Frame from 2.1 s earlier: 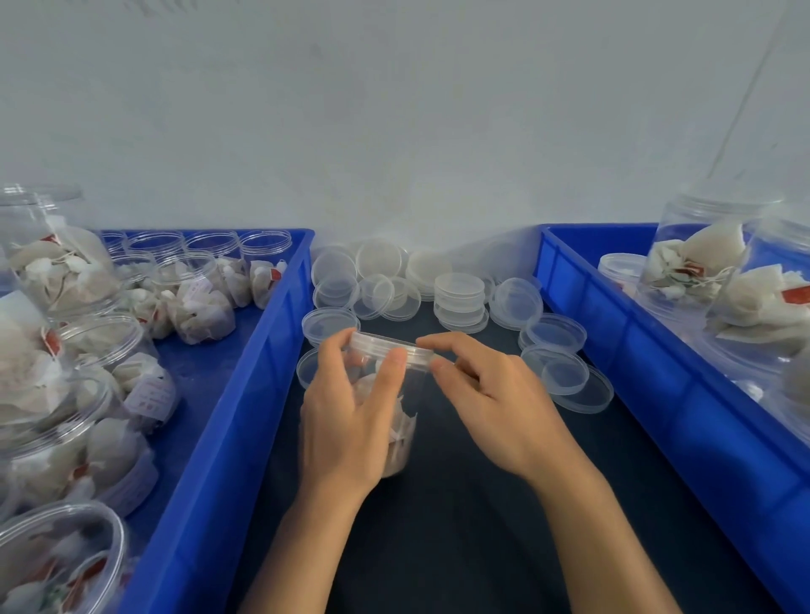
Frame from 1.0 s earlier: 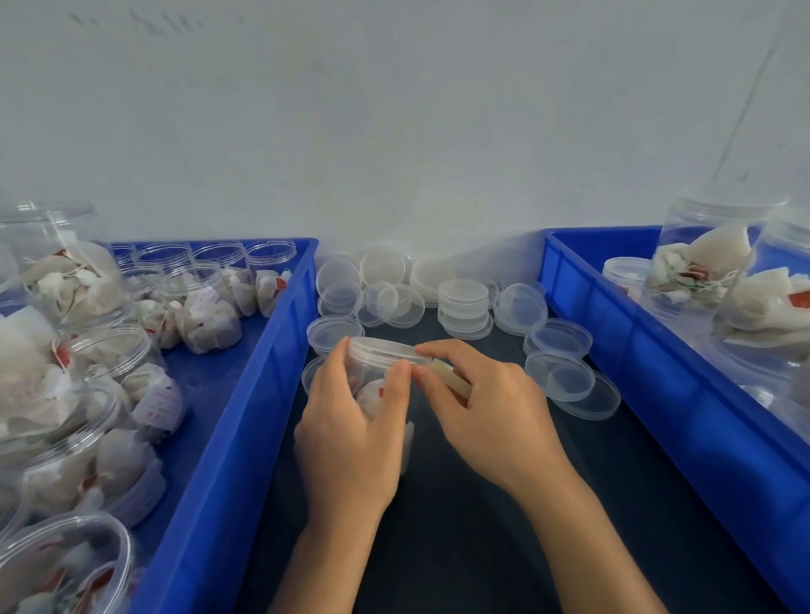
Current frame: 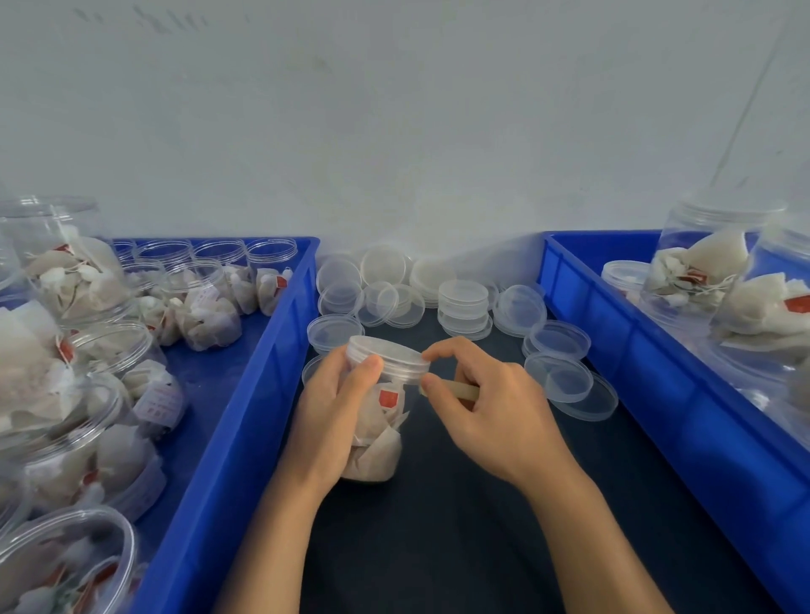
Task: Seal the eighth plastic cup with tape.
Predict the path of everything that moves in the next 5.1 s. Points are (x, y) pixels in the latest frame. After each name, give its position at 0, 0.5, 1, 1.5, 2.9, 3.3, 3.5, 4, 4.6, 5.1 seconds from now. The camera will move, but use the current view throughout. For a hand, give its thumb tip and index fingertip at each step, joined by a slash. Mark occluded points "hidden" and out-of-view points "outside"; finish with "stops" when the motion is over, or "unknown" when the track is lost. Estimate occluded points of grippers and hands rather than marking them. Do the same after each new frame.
clear lidded plastic cup of tea bags: (380, 410) (378, 413) (381, 421) (391, 427) (387, 443) (386, 445) (384, 443) (384, 446) (381, 433) (387, 436)
left hand: (373, 356)/(387, 346) (369, 356)/(385, 356) (358, 348)/(392, 361) (361, 351)/(403, 363) (377, 363)/(394, 358) (371, 362)/(398, 357) (371, 359)/(402, 367) (355, 358)/(371, 349) (382, 361)/(369, 341) (380, 363)/(381, 347)
right hand: (428, 380)/(428, 358) (429, 379)/(425, 351) (438, 368)/(423, 352) (436, 372)/(419, 357) (440, 375)/(422, 362) (439, 377)/(419, 361) (431, 379)/(421, 365) (419, 377)/(415, 365) (441, 382)/(408, 349) (444, 380)/(418, 353)

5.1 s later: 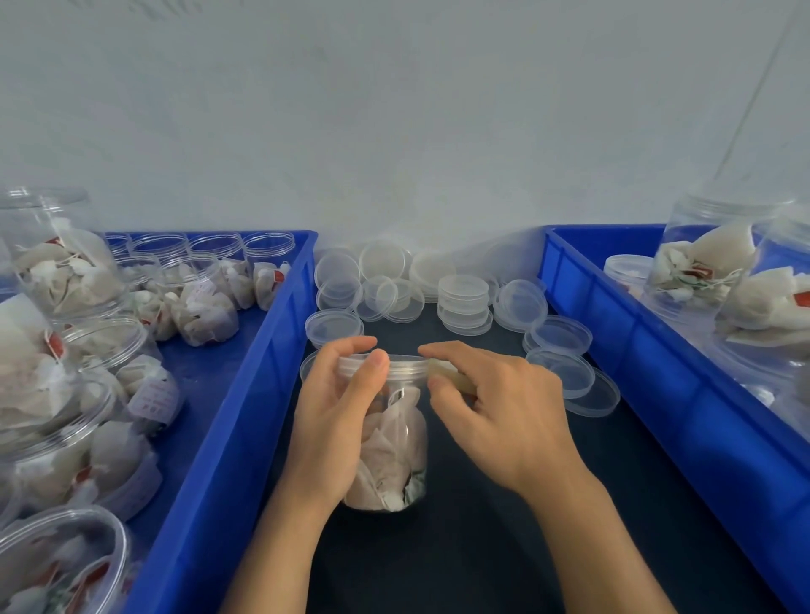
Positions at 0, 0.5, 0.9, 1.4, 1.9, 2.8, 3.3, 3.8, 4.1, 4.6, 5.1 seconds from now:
roll of clear tape: (458, 379) (463, 385) (456, 372) (470, 381) (470, 383) (473, 386) (475, 393) (474, 391) (466, 391) stops
left hand: (379, 359)/(380, 342) (396, 367)/(366, 325) (403, 363)/(372, 327) (394, 366)/(385, 335) (390, 367)/(386, 338) (417, 375)/(386, 353) (399, 376)/(389, 362) (427, 398)/(394, 343) (404, 373)/(386, 350) (414, 368)/(386, 357) (412, 379)/(386, 351)
right hand: (445, 376)/(418, 349) (439, 382)/(414, 349) (448, 373)/(420, 336) (449, 378)/(429, 356) (446, 381)/(429, 358) (449, 377)/(431, 358) (438, 379)/(431, 357) (436, 388)/(430, 366) (434, 380)/(433, 361) (432, 378)/(436, 393) (438, 377)/(442, 394)

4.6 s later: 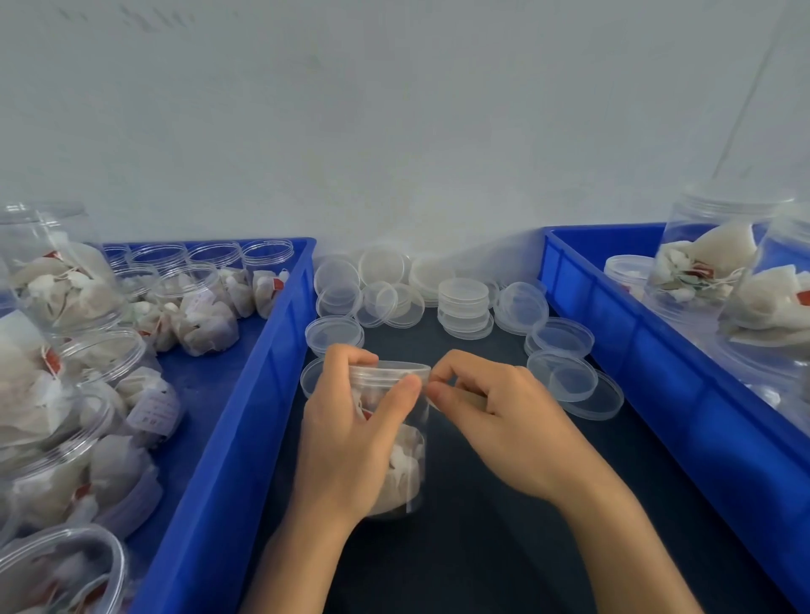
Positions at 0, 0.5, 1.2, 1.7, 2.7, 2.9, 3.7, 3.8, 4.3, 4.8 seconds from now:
clear lidded plastic cup of tea bags: (389, 439) (390, 439) (390, 437) (388, 408) (388, 427) (389, 428) (379, 428) (379, 428) (379, 418) (361, 410)
roll of clear tape: (466, 399) (468, 403) (471, 401) (467, 395) (464, 398) (464, 399) (450, 394) (450, 393) (453, 381) (467, 386)
left hand: (415, 376)/(386, 365) (412, 388)/(385, 359) (446, 410)/(386, 364) (438, 380)/(385, 344) (420, 379)/(382, 355) (423, 382)/(379, 356) (402, 369)/(361, 359) (402, 366)/(359, 360) (402, 357)/(355, 359) (360, 358)/(326, 358)
right hand: (433, 386)/(437, 401) (439, 384)/(443, 401) (449, 387)/(438, 377) (446, 382)/(429, 379) (429, 384)/(440, 396) (425, 385)/(436, 395) (409, 373)/(438, 390) (414, 371)/(438, 391) (441, 361)/(457, 385) (443, 353)/(448, 358)

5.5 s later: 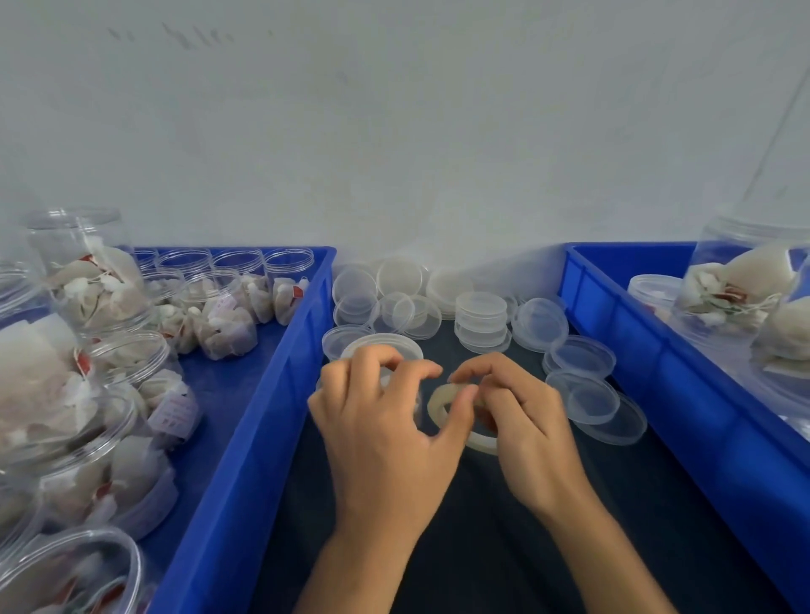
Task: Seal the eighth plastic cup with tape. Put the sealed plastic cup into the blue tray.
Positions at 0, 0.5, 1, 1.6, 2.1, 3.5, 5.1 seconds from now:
roll of clear tape: (471, 418) (481, 416) (483, 402) (488, 406) (472, 403) (508, 424) (508, 424)
left hand: (472, 389)/(437, 371) (452, 383)/(446, 389) (450, 382)/(446, 395) (428, 386)/(438, 382) (434, 409)/(376, 349) (424, 401)/(372, 343) (544, 366)/(525, 331)
right hand: (490, 394)/(457, 384) (491, 396)/(456, 394) (509, 386)/(489, 366) (508, 379)/(503, 374) (460, 402)/(454, 395) (375, 413)/(389, 353) (601, 258)/(634, 266)

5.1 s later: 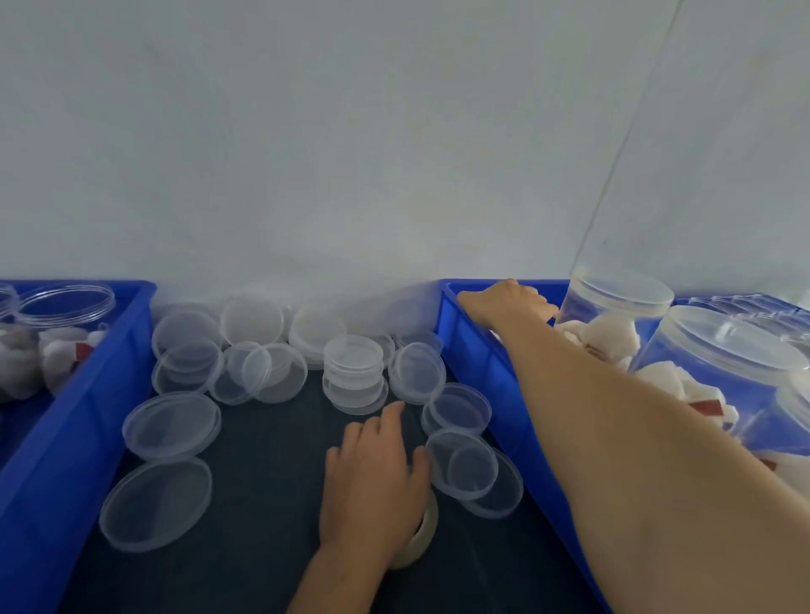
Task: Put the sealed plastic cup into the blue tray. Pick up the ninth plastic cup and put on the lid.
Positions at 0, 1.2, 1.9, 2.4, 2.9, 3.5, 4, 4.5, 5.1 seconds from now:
clear plastic cup of tea bags with label: outside outside outside (150, 372) (196, 511) (136, 504) (222, 500) (255, 524) (244, 532)
translucent round plastic lid: (156, 504) (156, 504) (156, 504) (156, 504) (156, 504) (234, 487) (314, 469) (276, 492) (255, 495)
left hand: (423, 435)/(401, 391) (131, 549)/(144, 515) unknown
right hand: (474, 301)/(503, 308) (66, 465)/(58, 473) outside (206, 341)/(168, 360) (183, 491)/(199, 492) (232, 501)/(215, 503) (308, 499)/(320, 455) (241, 520)/(236, 421) (233, 533)/(207, 478)

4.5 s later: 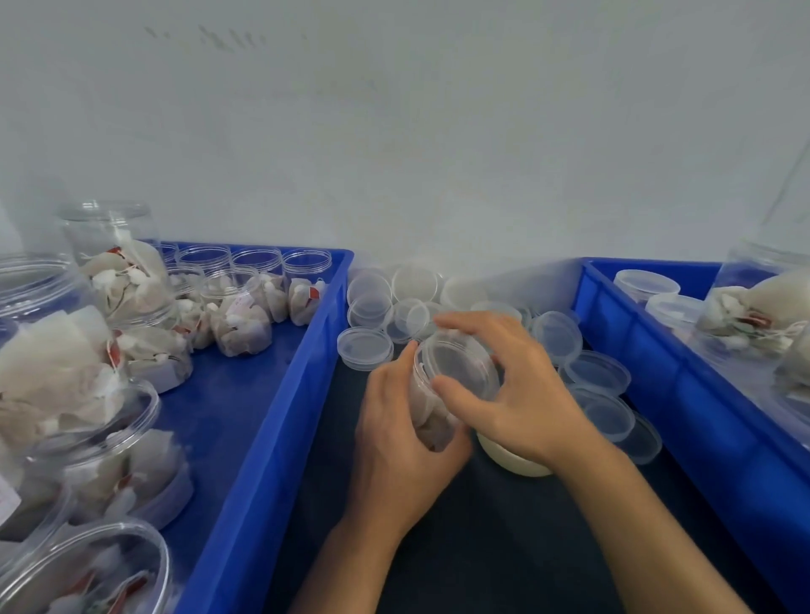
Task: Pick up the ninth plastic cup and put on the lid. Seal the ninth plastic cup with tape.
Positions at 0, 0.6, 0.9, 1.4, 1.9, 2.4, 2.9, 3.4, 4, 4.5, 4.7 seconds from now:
roll of clear tape: (516, 446) (516, 446) (516, 446) (516, 446) (516, 446) (516, 446) (516, 446) (516, 446) (504, 424) (494, 407) (482, 393)
clear plastic cup of tea bags with label: (437, 399) (432, 399) (438, 400) (422, 389) (426, 389) (427, 390) (421, 389) (423, 388) (416, 386) (409, 383) (406, 378)
translucent round plastic lid: (459, 368) (441, 374) (450, 370) (434, 360) (436, 360) (437, 361) (427, 360) (432, 358) (416, 357) (407, 353) (407, 352)
left hand: (470, 423)/(418, 341) (473, 419)/(421, 348) (477, 426)/(429, 349) (456, 410)/(397, 348) (457, 407)/(398, 345) (460, 411)/(399, 345) (457, 410)/(393, 346) (456, 413)/(400, 347) (452, 403)/(373, 336) (428, 390)/(393, 356) (462, 413)/(457, 389)
right hand: (437, 381)/(436, 318) (430, 392)/(412, 358) (461, 383)/(433, 345) (429, 396)/(437, 357) (438, 388)/(445, 367) (428, 388)/(451, 366) (430, 393)/(440, 374) (427, 390)/(449, 368) (457, 373)/(467, 323) (474, 416)/(467, 381) (474, 405)/(471, 361)

